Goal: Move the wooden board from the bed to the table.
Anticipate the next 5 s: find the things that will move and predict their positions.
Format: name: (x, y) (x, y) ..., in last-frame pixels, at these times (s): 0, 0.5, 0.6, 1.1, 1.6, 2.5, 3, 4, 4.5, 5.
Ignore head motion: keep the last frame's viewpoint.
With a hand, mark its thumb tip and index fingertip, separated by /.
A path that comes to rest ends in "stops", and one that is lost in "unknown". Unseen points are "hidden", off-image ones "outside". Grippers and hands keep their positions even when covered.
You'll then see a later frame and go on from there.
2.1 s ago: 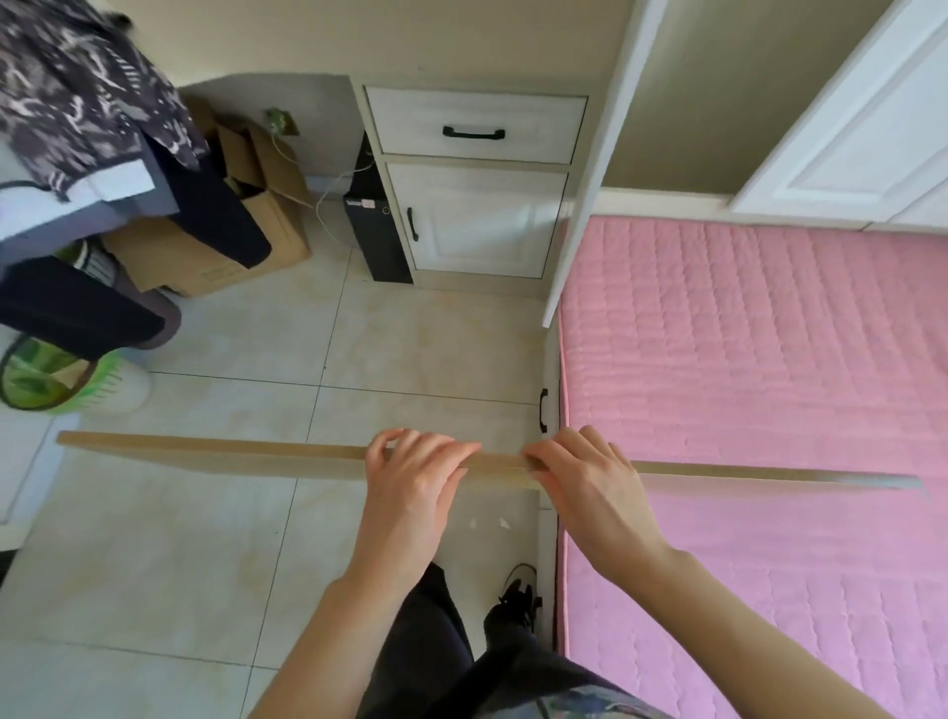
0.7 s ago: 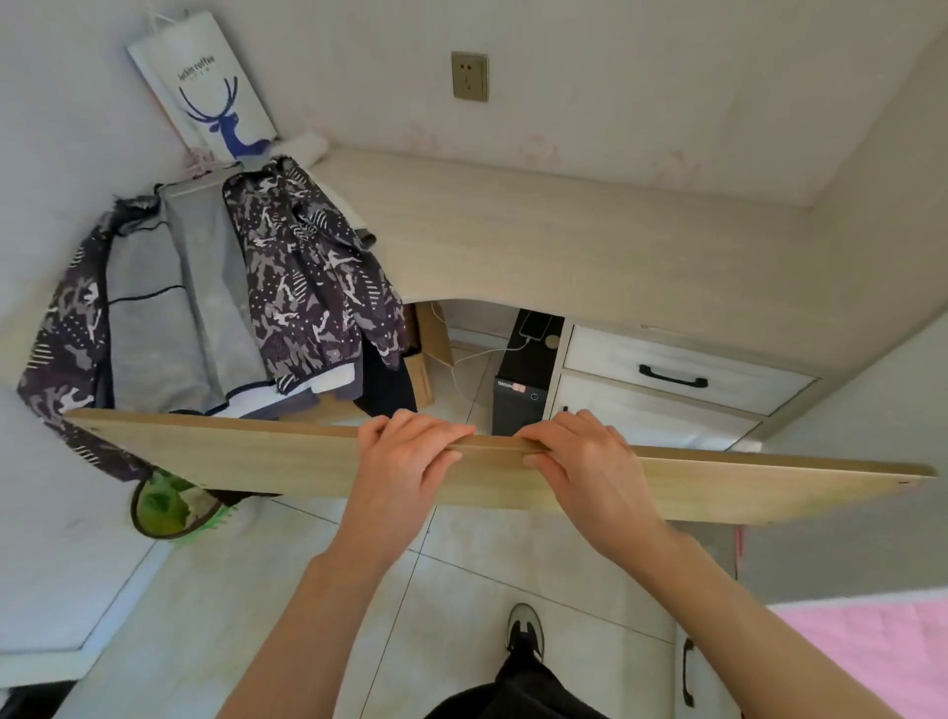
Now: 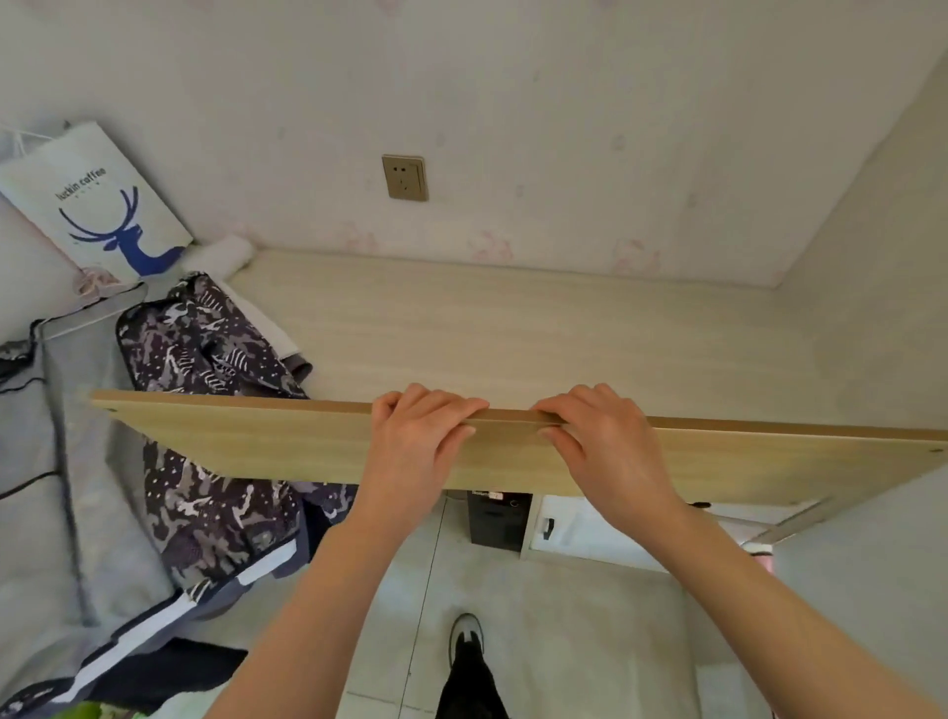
long wooden board: (511, 452) (503, 342) (509, 342) (529, 335) (530, 325) (526, 342) (520, 358) (526, 370) (512, 362) (492, 352)
left hand: (471, 420)/(483, 404) (476, 312)/(489, 301) (481, 308)/(494, 300) (502, 307)/(516, 294) (504, 292)/(513, 280) (477, 361)/(469, 318) (479, 359)/(465, 336) (474, 372)/(461, 349) (457, 370)/(446, 346) (440, 360)/(430, 337)
right hand: (547, 430)/(539, 414) (537, 327)/(534, 315) (540, 323)/(536, 313) (553, 308)/(547, 301) (553, 290)/(548, 285) (531, 312)/(542, 286) (526, 333)/(538, 312) (577, 387)/(589, 374) (561, 370)/(571, 356) (539, 366)/(551, 346)

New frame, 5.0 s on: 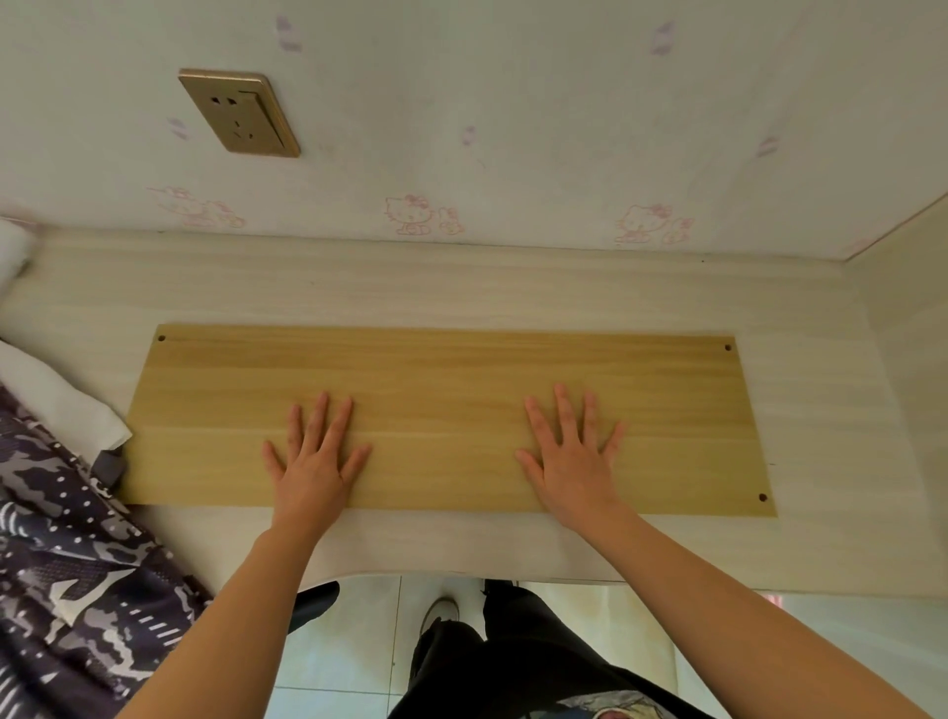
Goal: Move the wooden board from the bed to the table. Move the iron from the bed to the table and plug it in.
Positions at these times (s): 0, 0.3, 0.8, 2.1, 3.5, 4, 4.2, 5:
left hand: (365, 444)/(345, 401) (358, 452)/(340, 406) (357, 463)/(341, 422) outside outside outside outside outside
right hand: (518, 448)/(533, 400) (514, 458)/(530, 408) (519, 479)/(547, 430) outside unknown

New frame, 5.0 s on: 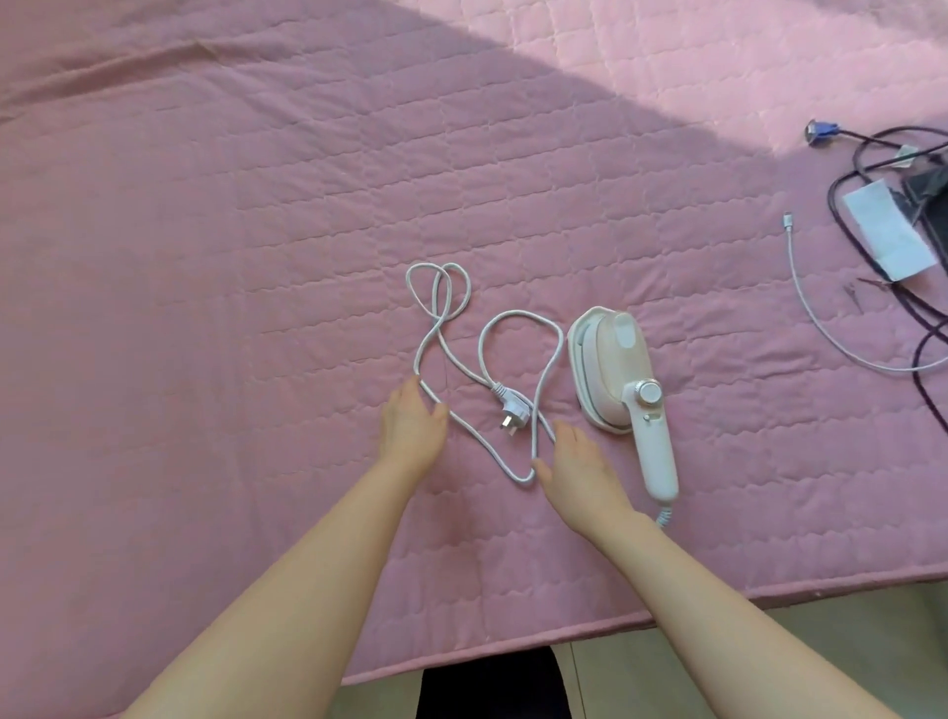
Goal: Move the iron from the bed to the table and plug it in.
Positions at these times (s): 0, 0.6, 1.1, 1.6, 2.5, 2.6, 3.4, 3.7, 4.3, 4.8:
small cream handheld iron: (631, 385) (631, 385) (631, 385) (631, 385) (631, 385) (631, 385) (624, 386) (623, 386) (624, 396) (594, 422)
white oval iron base: (590, 377) (590, 377) (590, 377) (590, 377) (590, 377) (590, 377) (590, 377) (590, 377) (575, 390) (511, 411)
white power cord with plug: (477, 378) (482, 377) (446, 437) (451, 448) (485, 435) (490, 429) (540, 398) (557, 396) (554, 418) (464, 453)
left hand: (438, 404)/(417, 379) (455, 348)/(439, 341) (404, 434)/(401, 400) (409, 406)/(437, 439) (518, 397)/(515, 412) (509, 397)/(512, 410) (547, 386)/(547, 376) (564, 389)/(579, 377) (574, 400)/(578, 403) (486, 427)/(489, 421)
right hand: (534, 459)/(555, 430) (543, 462)/(535, 429) (539, 500)/(522, 485) (537, 465)/(530, 468) (515, 446)/(527, 447) (521, 454)/(528, 449) (636, 430)/(669, 409) (628, 429)/(650, 428) (646, 457)/(653, 453) (628, 510)/(644, 509)

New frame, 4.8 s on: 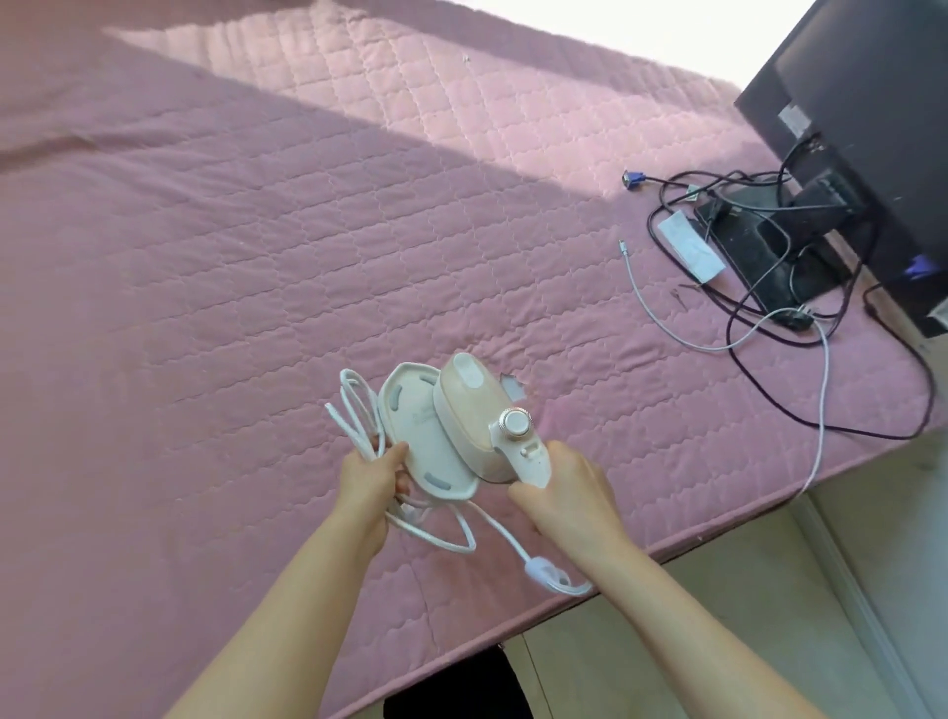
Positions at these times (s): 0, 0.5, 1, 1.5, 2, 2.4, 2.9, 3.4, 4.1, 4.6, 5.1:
small cream handheld iron: (492, 426) (391, 463) outside hidden hidden hidden hidden hidden hidden hidden hidden
white oval iron base: (424, 431) (219, 529) outside hidden hidden hidden hidden hidden hidden hidden hidden
white power cord with plug: (385, 474) (116, 665) outside hidden hidden hidden hidden hidden hidden hidden hidden
left hand: (402, 449)/(405, 442) (160, 586)/(164, 572) outside unknown
right hand: (523, 489)/(535, 485) (468, 592)/(488, 572) outside unknown

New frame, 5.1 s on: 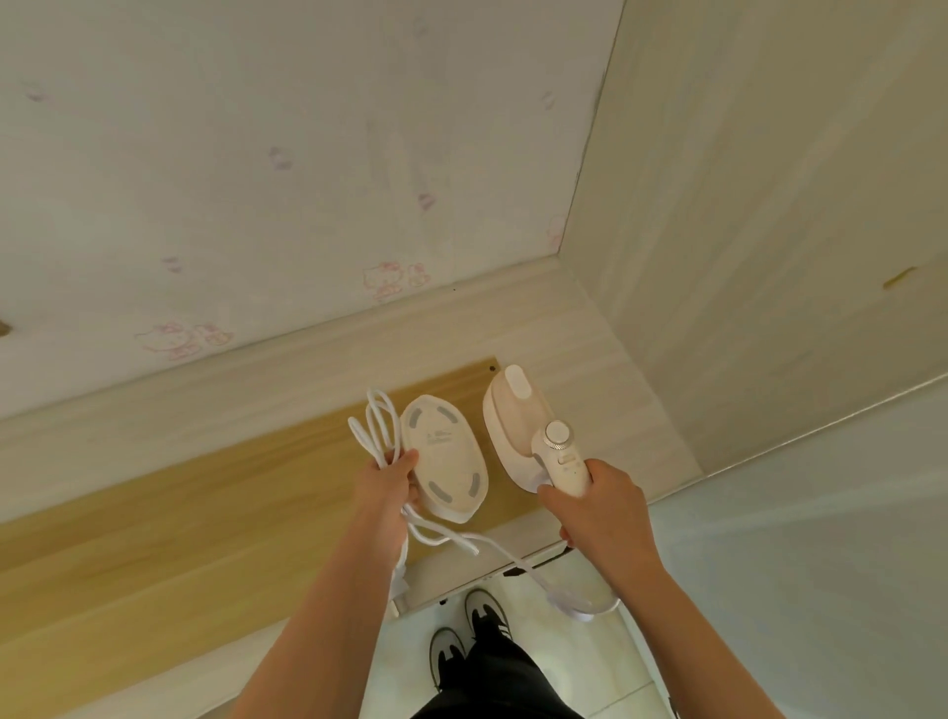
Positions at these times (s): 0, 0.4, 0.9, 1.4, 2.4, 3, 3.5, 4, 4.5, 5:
small cream handheld iron: (533, 433) (546, 428) (528, 425) (494, 435) (468, 442) (468, 441) (456, 428) (464, 444) stops
white power cord with plug: (397, 489) (405, 482) (400, 483) (384, 498) (326, 526) (287, 534) (270, 526) (239, 539) (183, 541) (125, 530)
left hand: (415, 455)/(413, 456) (424, 447)/(418, 451) (422, 458)/(423, 463) (398, 454)/(399, 458) (333, 485)/(340, 472) (292, 490)/(303, 475) (268, 478)/(283, 460) (218, 490)/(241, 463) (144, 519)/(168, 500) (20, 507)/(55, 491)
right hand: (542, 485)/(562, 491) (554, 476)/(573, 481) (536, 473)/(554, 477) (498, 487)/(518, 485) (466, 492)/(485, 491) (467, 492)/(489, 488) (428, 466)/(430, 424) (334, 497)/(334, 510) (316, 379)/(302, 389) (305, 381)/(290, 386)

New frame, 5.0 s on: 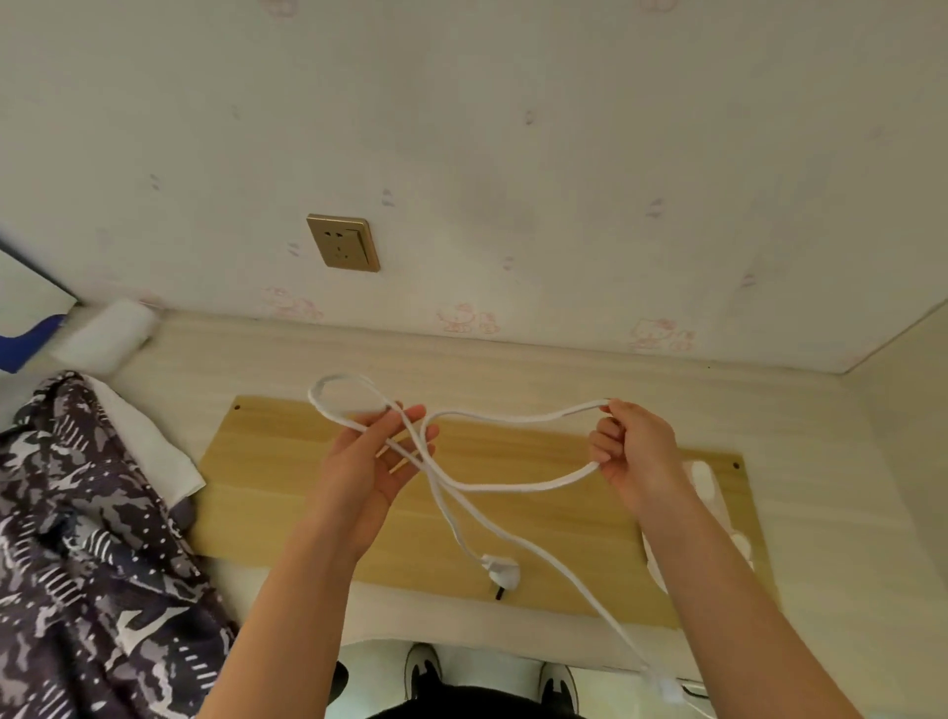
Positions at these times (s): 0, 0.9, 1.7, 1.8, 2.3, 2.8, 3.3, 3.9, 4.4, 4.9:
white power cord with plug: (444, 467) (442, 453) (388, 391) (380, 390) (315, 399) (317, 405) (288, 408) (287, 396) (310, 328) (330, 308)
left hand: (401, 416)/(414, 413) (422, 434)/(428, 414) (236, 302)/(249, 298) (229, 297)/(235, 287) (266, 298)/(250, 280) (220, 319)/(230, 310) (250, 356)/(247, 350) (296, 351)/(294, 307) (312, 274)/(301, 272) (330, 262)/(326, 264)
right hand: (609, 409)/(602, 409) (552, 453)/(545, 458) (582, 447)/(576, 475) (580, 452)/(577, 483) (381, 434)/(370, 413) (361, 399)/(342, 403) (275, 324)/(276, 331) (315, 316)/(315, 336) (313, 291)/(327, 281) (327, 265)/(340, 263)

